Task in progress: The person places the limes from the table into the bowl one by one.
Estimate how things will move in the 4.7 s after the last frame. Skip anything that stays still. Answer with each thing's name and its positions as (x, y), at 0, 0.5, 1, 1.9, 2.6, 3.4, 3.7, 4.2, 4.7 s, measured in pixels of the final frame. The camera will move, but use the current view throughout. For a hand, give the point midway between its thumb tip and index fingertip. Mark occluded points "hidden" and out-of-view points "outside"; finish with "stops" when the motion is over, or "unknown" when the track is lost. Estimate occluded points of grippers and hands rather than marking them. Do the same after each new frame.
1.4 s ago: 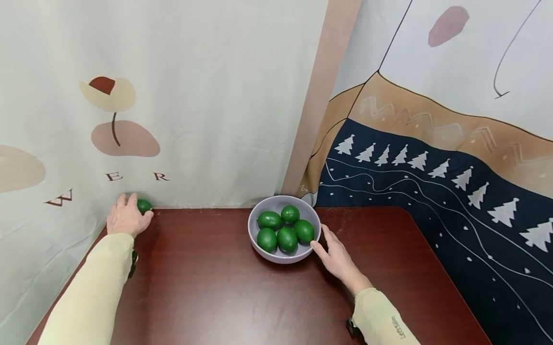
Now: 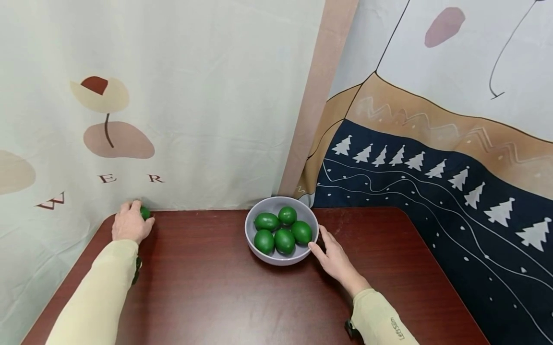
green lime: (143, 214) (143, 217) (142, 220) (145, 227) (145, 229) (147, 230) (148, 231) (151, 229) (156, 227)
left hand: (137, 212) (136, 217) (135, 220) (139, 227) (140, 230) (141, 229) (141, 229) (145, 228) (150, 227)

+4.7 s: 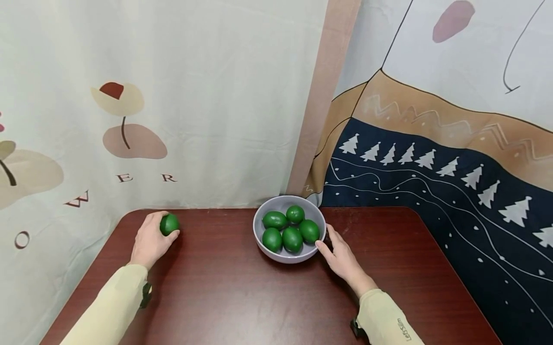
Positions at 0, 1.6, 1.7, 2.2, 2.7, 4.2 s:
green lime: (169, 224) (193, 212) (195, 212) (202, 210) (209, 208) (230, 204)
left hand: (164, 224) (189, 212) (191, 212) (198, 210) (205, 209) (228, 205)

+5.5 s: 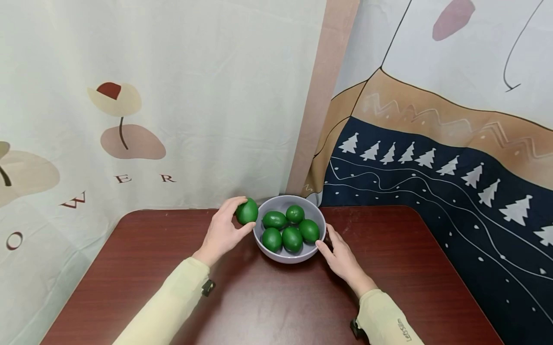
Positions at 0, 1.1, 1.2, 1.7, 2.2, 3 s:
green lime: (247, 211) (259, 218) (260, 219) (263, 222) stops
left hand: (243, 212) (256, 219) (257, 220) stops

